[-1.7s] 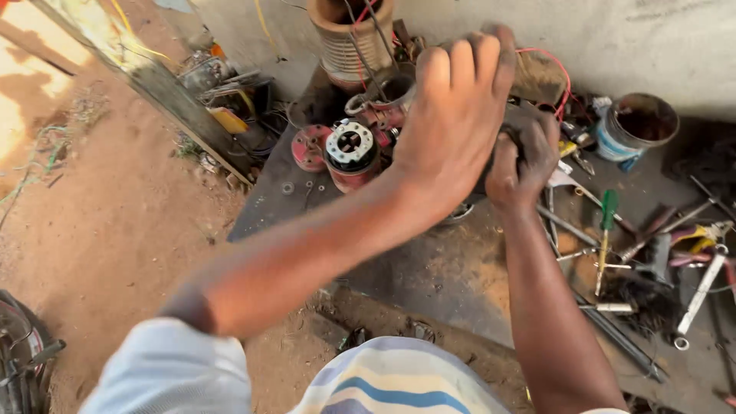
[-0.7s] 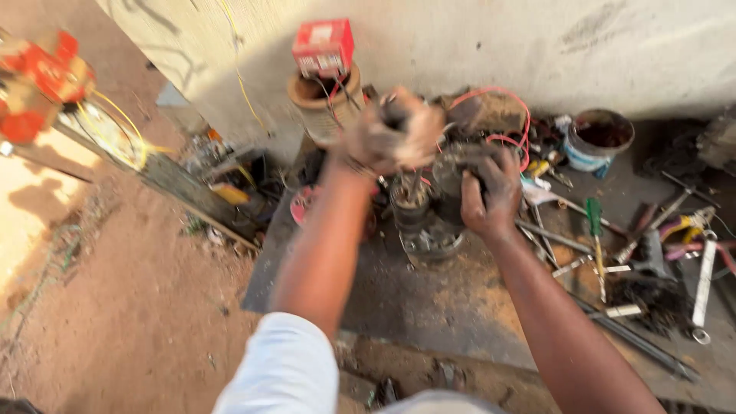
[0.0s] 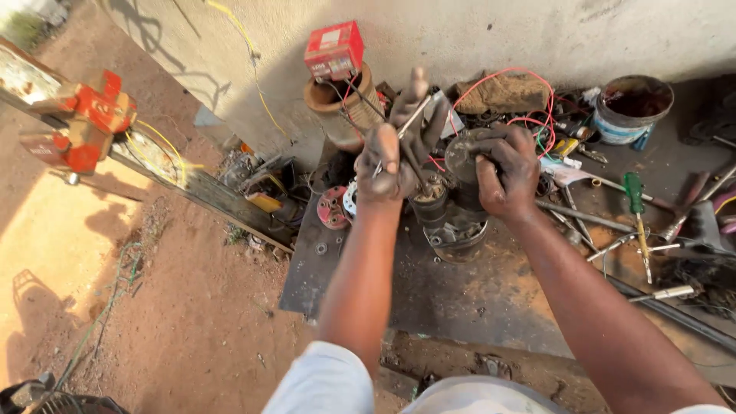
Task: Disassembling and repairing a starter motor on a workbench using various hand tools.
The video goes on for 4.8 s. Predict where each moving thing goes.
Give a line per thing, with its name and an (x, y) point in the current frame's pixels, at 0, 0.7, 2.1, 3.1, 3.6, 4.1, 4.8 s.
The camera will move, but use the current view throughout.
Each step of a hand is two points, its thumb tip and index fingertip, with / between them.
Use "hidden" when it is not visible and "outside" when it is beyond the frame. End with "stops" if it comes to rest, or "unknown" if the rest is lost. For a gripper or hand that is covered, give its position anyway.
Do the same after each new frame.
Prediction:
steel T-handle socket wrench: (408, 136) (430, 130) (381, 145) (398, 149) (384, 160) hidden hidden
left hand: (409, 160)/(400, 167) (425, 61)/(427, 121) (371, 118)/(371, 109) (438, 115)/(411, 135) (371, 118)/(361, 117) (475, 139)/(434, 132) (425, 170)/(410, 176)
right hand: (483, 162)/(477, 150) (482, 160)/(477, 149) (484, 158)/(479, 148) (468, 161)/(471, 149) (465, 164)/(462, 150) (469, 157)/(467, 146) (464, 159)/(466, 127)

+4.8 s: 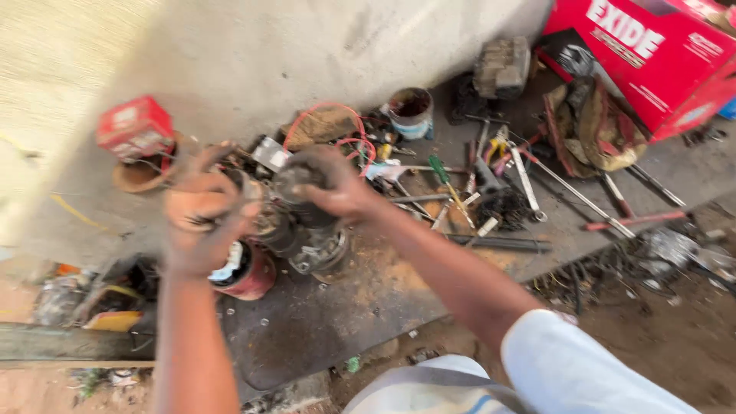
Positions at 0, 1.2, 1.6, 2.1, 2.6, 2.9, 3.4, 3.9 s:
dark starter motor: (302, 221) (306, 200) (313, 212) (313, 206) (315, 214) (315, 208) (314, 218) (317, 214)
steel T-handle socket wrench: hidden (248, 166) (269, 173) (266, 187) (260, 189) (276, 159) (250, 177) (262, 195)
left hand: (258, 210)/(248, 220) (303, 212)/(259, 213) (307, 214)/(272, 215) (307, 214)/(273, 213) (306, 216)/(268, 200) stops
right hand: (302, 188)/(293, 158) (206, 152)/(229, 134) (217, 118)/(250, 137) (241, 177)/(248, 178) (200, 144)/(207, 168) (238, 116)/(230, 113) (215, 197)/(217, 156) (215, 160)/(251, 154)

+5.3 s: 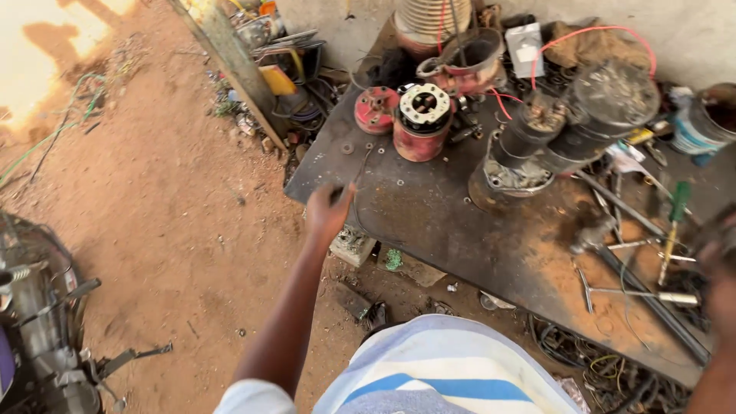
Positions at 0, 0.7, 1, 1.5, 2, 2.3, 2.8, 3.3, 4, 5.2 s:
dark starter motor: (560, 136) (560, 136) (560, 136) (555, 139) (580, 144) (581, 143) (548, 167) (548, 176) (553, 172) (555, 170)
silver double-ended ring spanner: outside outside outside outside outside outside outside outside outside (683, 97)
left hand: (354, 187)/(344, 196) (412, 175)/(403, 180) (521, 160)/(501, 116) (580, 169)/(540, 132) (564, 194)/(653, 119) (538, 168)/(662, 151) (590, 192)/(575, 118) (593, 173)/(611, 131) (585, 184)/(632, 135) (594, 178)/(636, 126)

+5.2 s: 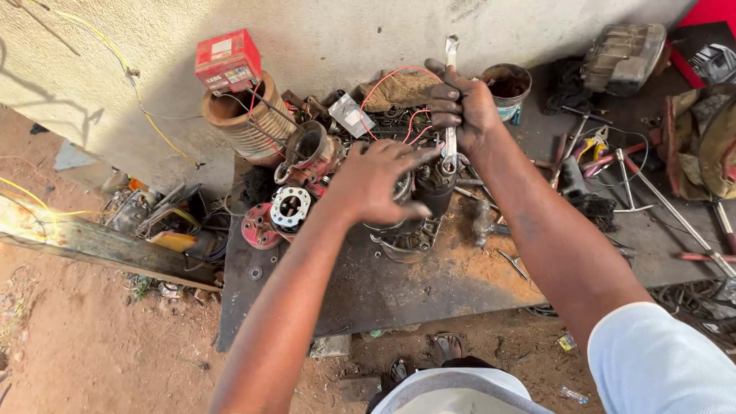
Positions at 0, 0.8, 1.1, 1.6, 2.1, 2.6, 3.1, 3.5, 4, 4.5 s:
dark starter motor: (408, 205) (409, 190) (409, 195) (408, 204) (411, 204) (416, 191) (419, 187) (415, 193) stops
silver double-ended ring spanner: (451, 103) (440, 107) (470, 107) (551, 166) (527, 170) (512, 142) (507, 144) (554, 96) (541, 210) (520, 216)
left hand: (429, 207)/(430, 151) (462, 182)/(412, 154) (455, 188)/(409, 158) (445, 203)/(463, 163) (446, 198)/(449, 150) (447, 197)/(438, 148) (448, 206)/(442, 142) (420, 163)/(414, 124) (346, 233)/(346, 227) (357, 197)/(359, 183)
right hand: (451, 66)/(428, 64) (429, 72)/(414, 74) (478, 72)/(473, 77) (548, 151)/(580, 146) (503, 174)/(514, 185) (495, 152)/(510, 149) (507, 148)/(527, 147) (558, 82)/(552, 118) (547, 226)/(550, 211) (438, 227)/(445, 179)

